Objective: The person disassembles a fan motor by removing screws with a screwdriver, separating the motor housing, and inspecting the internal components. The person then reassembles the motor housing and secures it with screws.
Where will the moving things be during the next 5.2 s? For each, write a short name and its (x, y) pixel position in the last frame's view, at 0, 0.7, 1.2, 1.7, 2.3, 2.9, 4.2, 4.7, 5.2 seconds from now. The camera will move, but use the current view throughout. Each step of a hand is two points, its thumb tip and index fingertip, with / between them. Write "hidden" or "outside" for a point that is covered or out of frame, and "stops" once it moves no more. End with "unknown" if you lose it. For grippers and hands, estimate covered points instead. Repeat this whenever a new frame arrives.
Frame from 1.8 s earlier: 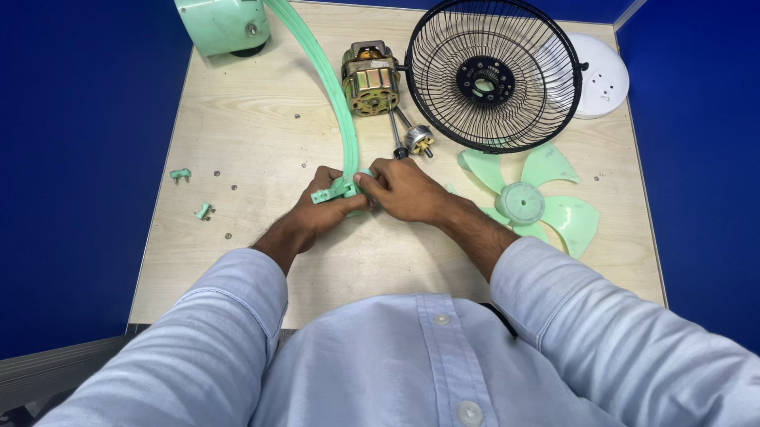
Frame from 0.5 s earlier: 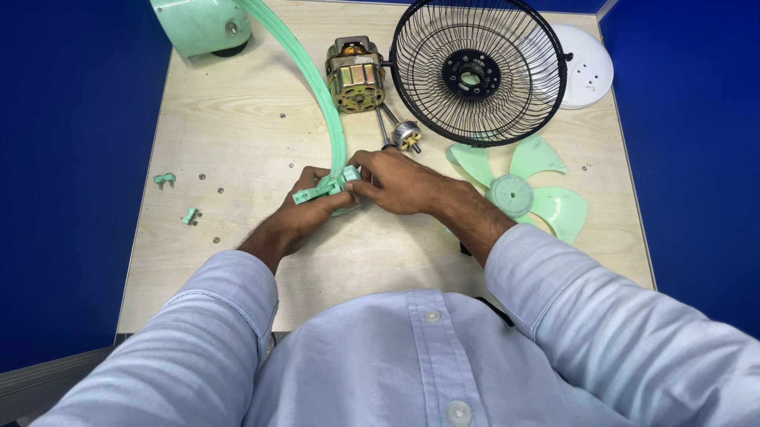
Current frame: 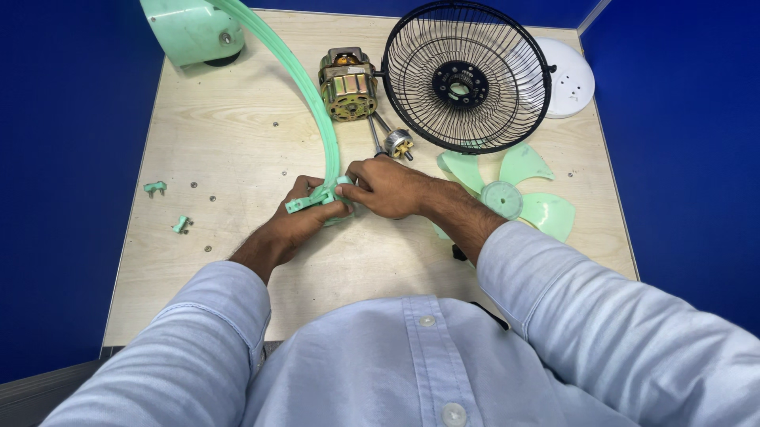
curved green plastic fan arm: (315, 101) (318, 102) (320, 98) (323, 99) (325, 98) (321, 92) (334, 92) (340, 89) (305, 62)
black-handled screwdriver: (378, 149) (378, 149) (378, 149) (378, 149) (378, 149) (378, 149) (378, 149) (378, 149) (402, 146)
left hand: (350, 213)/(327, 191) (352, 210)/(329, 190) (351, 209)/(327, 192) (349, 203)/(328, 188) (348, 211)/(327, 190) (347, 205)/(325, 189) (356, 203)/(328, 185) (353, 189)/(309, 156) (326, 176)/(274, 146)
right hand: (342, 190)/(357, 194) (340, 194)/(348, 180) (341, 188)/(354, 189) (343, 196)/(339, 177) (341, 189)/(349, 186) (340, 194)/(340, 171) (351, 188)/(352, 176) (393, 197)/(397, 166) (394, 187)/(399, 173)

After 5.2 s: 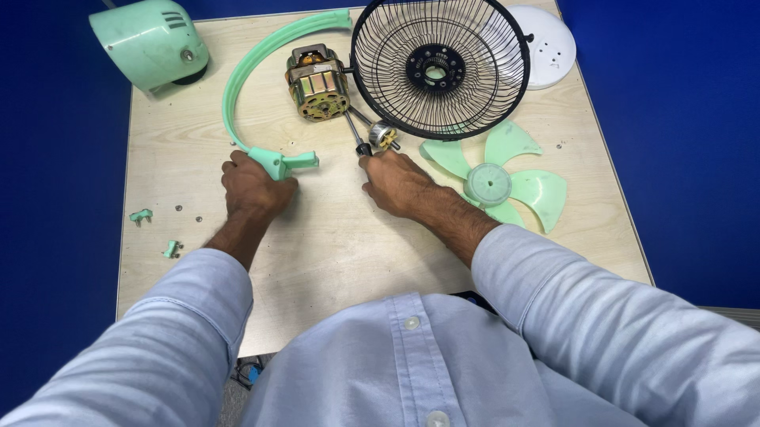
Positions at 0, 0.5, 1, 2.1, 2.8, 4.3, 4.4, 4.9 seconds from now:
curved green plastic fan arm: (236, 81) (227, 97) stops
brass-colored fan motor: (317, 83) (316, 77) (317, 108) (333, 155) (328, 158) (325, 143) (326, 139) (308, 142)
black-handled screwdriver: (363, 149) (362, 148) (376, 147) hidden (372, 183) stops
metal rotor with shaft: (380, 134) (380, 134) (380, 134) (380, 134) (375, 139) (386, 152) (386, 154) hidden
left hand: (298, 185)/(242, 161) (329, 110)/(299, 65) (312, 140)/(302, 100) (339, 168)/(311, 160) (320, 152)/(303, 141) (317, 139)/(304, 132) (309, 127)/(312, 128) (268, 120)/(306, 123)
right hand: (367, 188)/(371, 173) (359, 189)/(363, 175) (386, 183)/(378, 175) (350, 183)/(355, 126) (401, 152)/(400, 140) (404, 160)/(405, 156) (405, 163)/(405, 159) (329, 172)/(347, 106)

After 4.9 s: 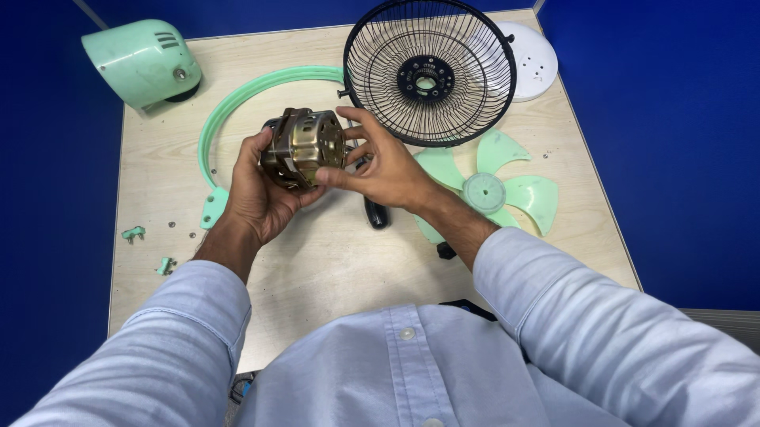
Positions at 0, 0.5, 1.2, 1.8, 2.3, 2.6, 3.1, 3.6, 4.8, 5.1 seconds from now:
brass-colored fan motor: (304, 148) (297, 143) (292, 148) (310, 153) (290, 162) (288, 168) (302, 171) (298, 165) (306, 167) (304, 156)
black-handled screwdriver: (372, 204) (372, 204) (372, 204) (363, 172) (354, 148) (357, 154) (356, 166) (358, 169) stops
left hand: (264, 129)/(302, 131) (255, 127)/(319, 132) (245, 132)/(308, 128) (318, 157)/(280, 143) (320, 184)/(267, 142) (316, 193)/(264, 145) (325, 200)/(274, 155) (324, 188)/(269, 161) (324, 213)/(313, 129) (326, 196)/(289, 126)
right hand: (325, 178)/(342, 114) (303, 186)/(326, 107) (307, 198)/(322, 117) (367, 220)/(390, 205) (375, 173)/(389, 159) (377, 179)/(392, 166) (379, 197)/(394, 182) (380, 201)/(395, 182) (376, 212)/(389, 182) (378, 214)/(389, 182)

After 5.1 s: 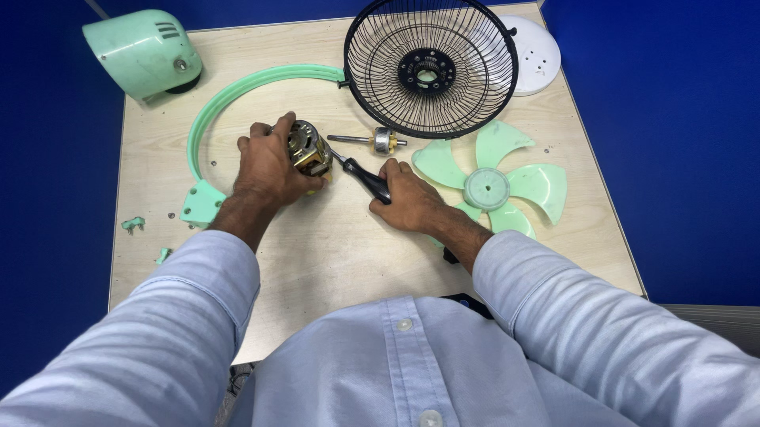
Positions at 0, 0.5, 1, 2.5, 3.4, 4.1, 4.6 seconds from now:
brass-colored fan motor: (302, 151) (301, 176) (312, 166) (309, 148) (309, 170) (301, 160) (264, 142)
black-handled screwdriver: (354, 168) (352, 170) (356, 173) (380, 205) (380, 205) (363, 158) (340, 164)
left hand: (323, 191)/(287, 121) (318, 167)/(287, 173) (294, 139)/(298, 168) (282, 120)/(309, 146) (313, 195)/(291, 150) (304, 172)/(278, 128) (280, 168)/(230, 103)
right hand: (375, 209)/(387, 178) (373, 209)/(385, 179) (372, 212)/(385, 181) (305, 186)/(306, 112) (314, 211)/(330, 132) (365, 179)/(388, 166) (350, 188)/(355, 171)

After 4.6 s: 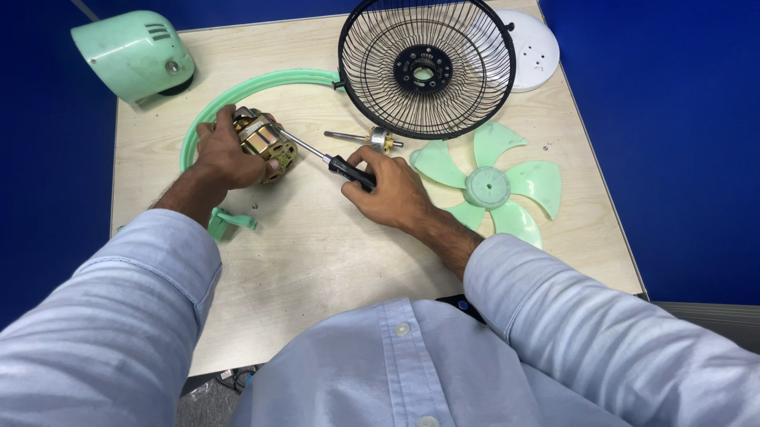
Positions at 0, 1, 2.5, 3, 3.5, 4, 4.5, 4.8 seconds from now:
black-handled screwdriver: (338, 166) (335, 180) (340, 176) (336, 182) stops
left hand: (280, 171)/(229, 106) (284, 177)/(248, 115) (287, 177)/(267, 123) (287, 175)/(278, 127) (285, 174)/(280, 131) (287, 176)/(276, 129) (291, 177)/(243, 115) (291, 176)/(235, 115)
right hand: (349, 190)/(354, 173) (348, 201)/(350, 183) (358, 195)/(354, 181) (352, 200)/(347, 185) (352, 199)/(345, 187) (359, 189)/(340, 207) (350, 187)/(339, 201) (346, 191)/(337, 208)

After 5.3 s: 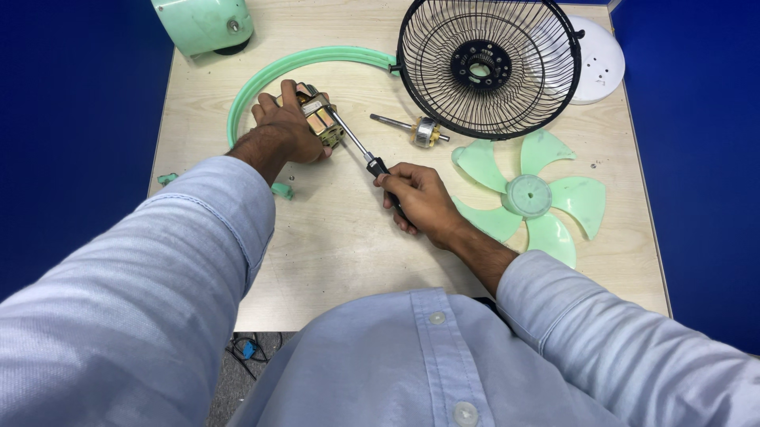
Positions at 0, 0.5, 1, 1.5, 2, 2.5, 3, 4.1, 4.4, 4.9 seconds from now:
left hand: (331, 153)/(287, 87) (332, 155)/(289, 87) (331, 157)/(297, 90) (330, 157)/(288, 91) (330, 163)/(317, 87) (330, 163)/(321, 95) (327, 167)/(321, 92) stops

